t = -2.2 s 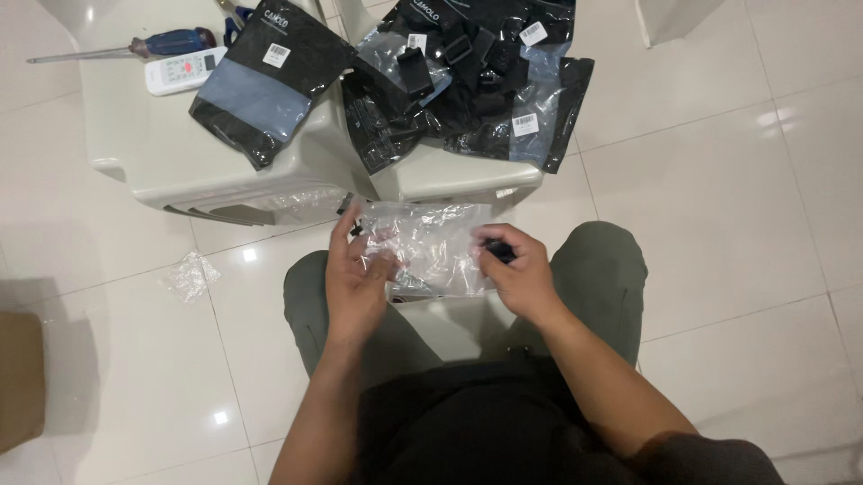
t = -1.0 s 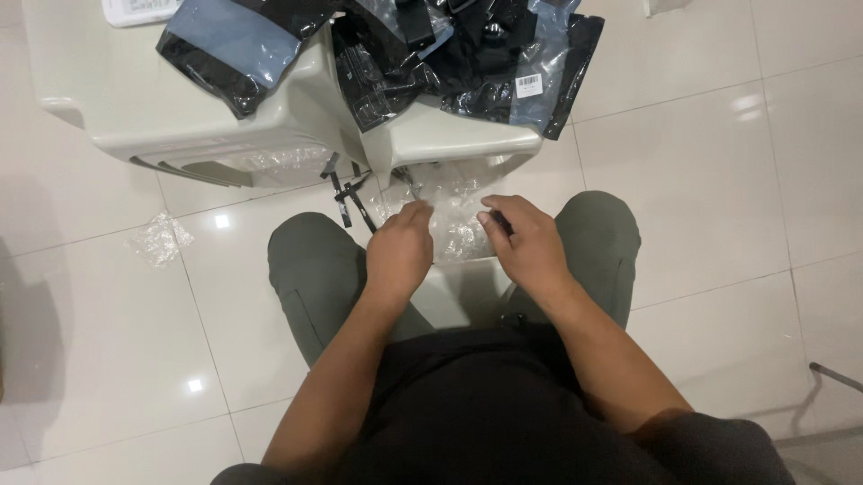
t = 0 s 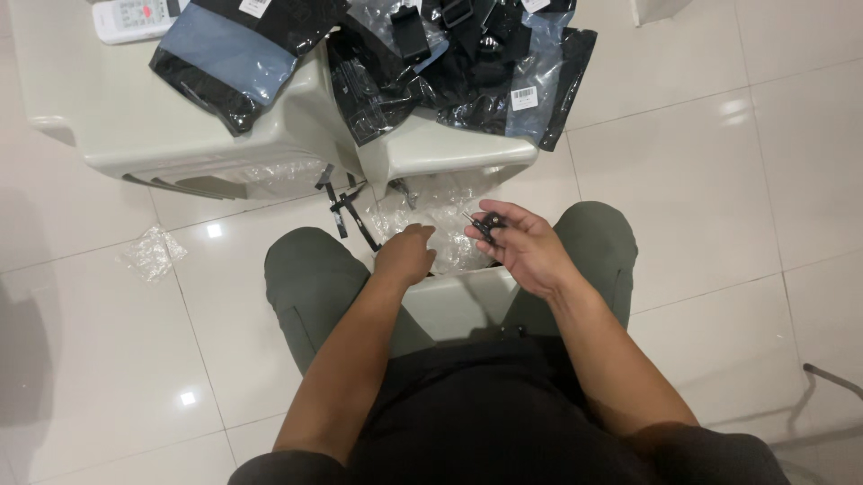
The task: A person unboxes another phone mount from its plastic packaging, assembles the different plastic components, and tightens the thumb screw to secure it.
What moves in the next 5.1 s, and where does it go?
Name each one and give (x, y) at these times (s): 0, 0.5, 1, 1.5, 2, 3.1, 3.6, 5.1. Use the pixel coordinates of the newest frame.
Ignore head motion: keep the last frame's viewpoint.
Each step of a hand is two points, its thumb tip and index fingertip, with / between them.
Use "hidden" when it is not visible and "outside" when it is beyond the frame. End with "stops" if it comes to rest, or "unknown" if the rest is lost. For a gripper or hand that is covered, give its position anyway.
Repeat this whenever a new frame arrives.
small black mount adapter: (492, 224) (492, 229) (495, 135) (510, 43) (492, 102) (512, 63) (508, 42) (498, 121)
black phone clamp: (410, 35) (410, 35) (410, 35) (410, 35) (410, 35) (428, 117) (411, 133) (429, 125)
black thumb screw: (480, 228) (481, 234) (486, 133) hidden hidden hidden (497, 52) (505, 48)
left hand: (431, 250)/(428, 228) (435, 243)/(433, 221) (437, 205)/(438, 187) (432, 202)/(429, 185) (435, 189)/(433, 171) (440, 122)/(430, 122) (421, 125)/(407, 138) (451, 129)/(428, 124)
right hand: (492, 236)/(481, 206) (488, 234)/(485, 214) (501, 131)/(495, 119) (516, 32)/(516, 23) (496, 101)/(495, 86) (502, 70)/(503, 56) (507, 52)/(503, 35) (496, 127)/(499, 113)

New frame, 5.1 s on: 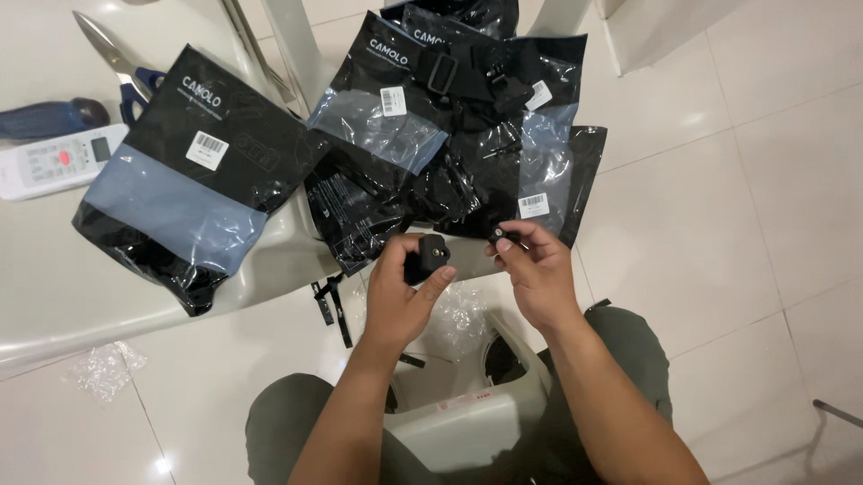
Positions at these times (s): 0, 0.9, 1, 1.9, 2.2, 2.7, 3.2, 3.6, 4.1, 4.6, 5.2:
small black mount adapter: (502, 234) (485, 236) (484, 233) (468, 257) (472, 254) (454, 266) (455, 274) stops
black phone clamp: (426, 257) (422, 256) (421, 257) (432, 261) (431, 262) (430, 272) (436, 280) stops
left hand: (455, 268)/(426, 258) (449, 267)/(423, 256) (447, 267)/(421, 256) (458, 282)/(443, 236) (456, 278)/(439, 231) (459, 284)/(443, 243) (457, 295)/(440, 256) (458, 298)/(441, 261) (454, 285)/(438, 264) (458, 297)/(446, 265) (456, 292)/(440, 261)
right hand: (500, 242)/(502, 224) (496, 236)/(485, 220) (493, 233)/(481, 216) (472, 258)/(470, 238) (476, 252)/(473, 234) (457, 275)/(455, 263) (460, 280)/(460, 275) (460, 286)/(458, 277) (459, 276)/(454, 270) (457, 286)/(460, 277) (458, 284)/(455, 272)

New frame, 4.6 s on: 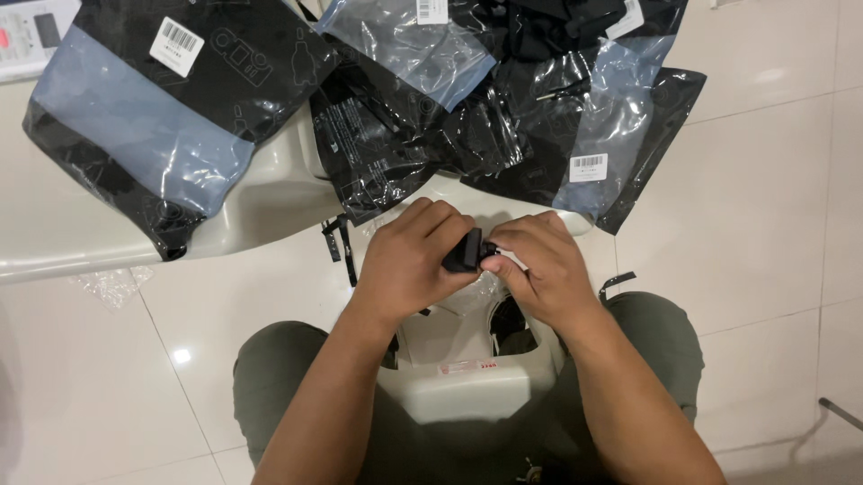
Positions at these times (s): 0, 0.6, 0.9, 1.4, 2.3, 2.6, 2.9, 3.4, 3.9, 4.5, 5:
small black mount adapter: (488, 249) (485, 249) (481, 243) (483, 248) (483, 242) (489, 242) (500, 322) outside outside outside outside
black phone clamp: (464, 251) (457, 249) (453, 243) (458, 248) (458, 243) (462, 242) (472, 317) outside outside outside outside
left hand: (480, 266)/(471, 229) (479, 262)/(466, 224) (477, 258)/(465, 220) (478, 258)/(466, 226) (470, 263)/(468, 218) (468, 269)/(472, 217) (476, 345)/(481, 294) outside/(505, 476) outside outside outside
right hand: (482, 257)/(487, 245) (484, 254)/(482, 239) (481, 264)/(485, 233) (482, 250)/(482, 239) (478, 252)/(478, 226) (484, 252)/(485, 226) (505, 338)/(509, 314) outside/(522, 482) outside outside outside

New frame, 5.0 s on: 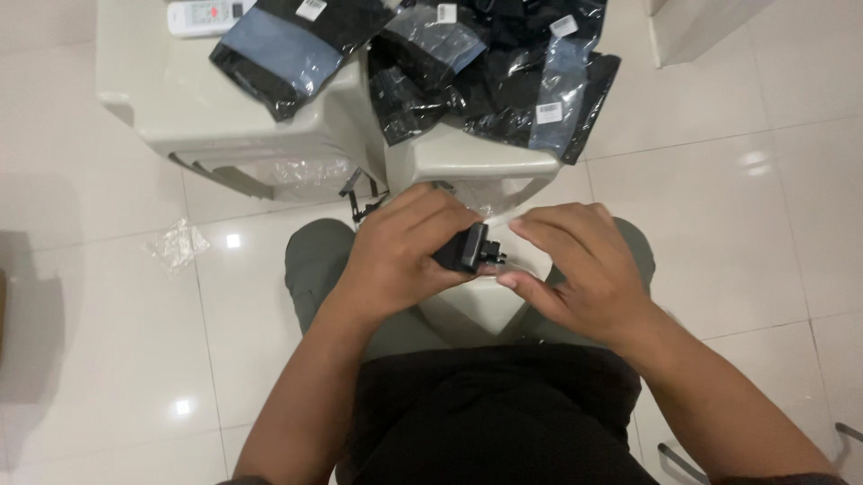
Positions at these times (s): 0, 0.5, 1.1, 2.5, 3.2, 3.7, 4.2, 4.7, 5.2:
small black mount adapter: (492, 253) (512, 268) (491, 281) (501, 270) (496, 274) (493, 287) (496, 277) (493, 277) (499, 264)
black phone clamp: (462, 249) (485, 265) (461, 273) (479, 268) (475, 271) (472, 285) (476, 276) (473, 276) (477, 264)
left hand: (502, 265)/(486, 220) (519, 275)/(500, 234) (506, 302)/(479, 242) (508, 293)/(489, 246) (486, 281)/(480, 245) (475, 284)/(476, 264) (476, 279)/(477, 254) (465, 292)/(476, 255) (500, 284)/(479, 239)
right hand: (504, 269)/(511, 223) (503, 283)/(515, 250) (490, 296)/(501, 262) (503, 277)/(508, 261) (497, 278)/(496, 268) (493, 288)/(487, 284) (498, 279)/(491, 273) (493, 280)/(490, 275) (500, 269)/(497, 255)

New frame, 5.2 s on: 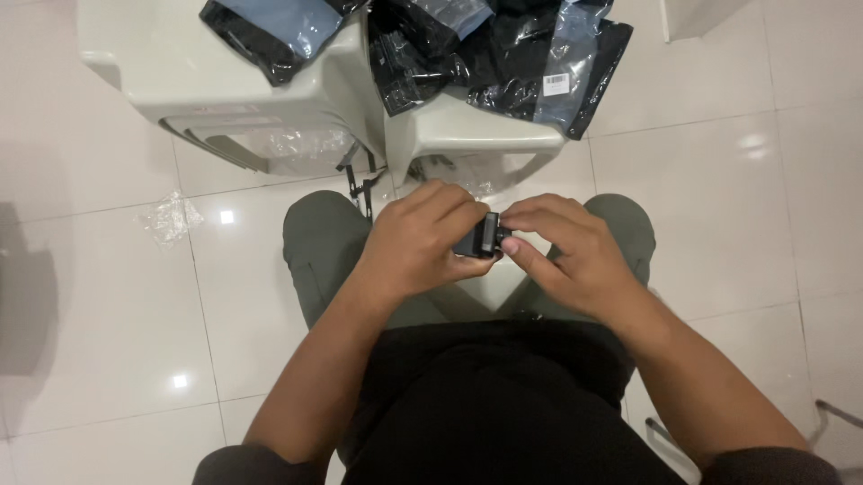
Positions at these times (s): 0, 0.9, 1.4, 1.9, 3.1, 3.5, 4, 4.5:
small black mount adapter: (503, 236) (506, 252) (498, 254) (508, 262) (505, 258) (505, 262) (500, 267) (501, 276)
black phone clamp: (480, 236) (484, 254) (478, 256) (483, 261) (478, 254) (482, 257) (474, 267) (478, 280)
left hand: (503, 256)/(483, 211) (497, 284)/(479, 227) (485, 289)/(482, 228) (513, 288)/(490, 233) (499, 285)/(498, 221) (504, 290)/(501, 227) (503, 298)/(494, 229) (497, 305)/(504, 251)
right hand: (504, 240)/(501, 227) (505, 257)/(506, 251) (497, 262)/(502, 251) (499, 274)/(506, 247) (503, 259)/(512, 245) (508, 263)/(513, 249) (494, 274)/(499, 258) (498, 281)/(502, 274)

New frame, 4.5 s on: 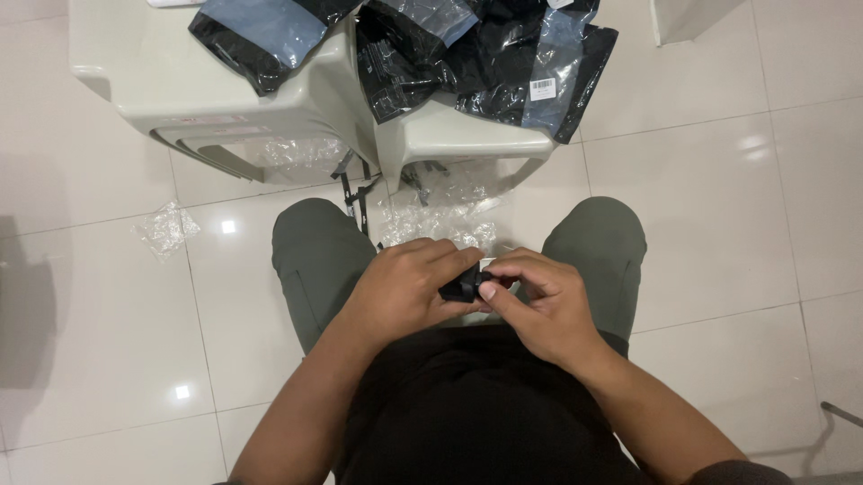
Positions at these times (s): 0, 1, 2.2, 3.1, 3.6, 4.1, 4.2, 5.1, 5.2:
small black mount adapter: (484, 280) (477, 283) (506, 249) (489, 266) (500, 223) (496, 185) (512, 159) (542, 70) (542, 67)
black phone clamp: (461, 284) (460, 285) (462, 240) (471, 258) (470, 229) (466, 182) (481, 149) (537, 103) (537, 100)
left hand: (481, 309)/(487, 255) (479, 304)/(475, 251) (456, 261)/(459, 209) (479, 276)/(489, 229) (489, 262)/(480, 200) (478, 211)/(472, 162) (488, 170)/(479, 114) (527, 0)/outside outside
right hand: (481, 285)/(485, 278) (479, 278)/(477, 277) (478, 265)/(505, 232) (474, 275)/(493, 250) (477, 247)/(490, 208) (484, 195)/(477, 170) (494, 167)/(487, 142) (536, 109)/(534, 98) (535, 109)/(535, 93)

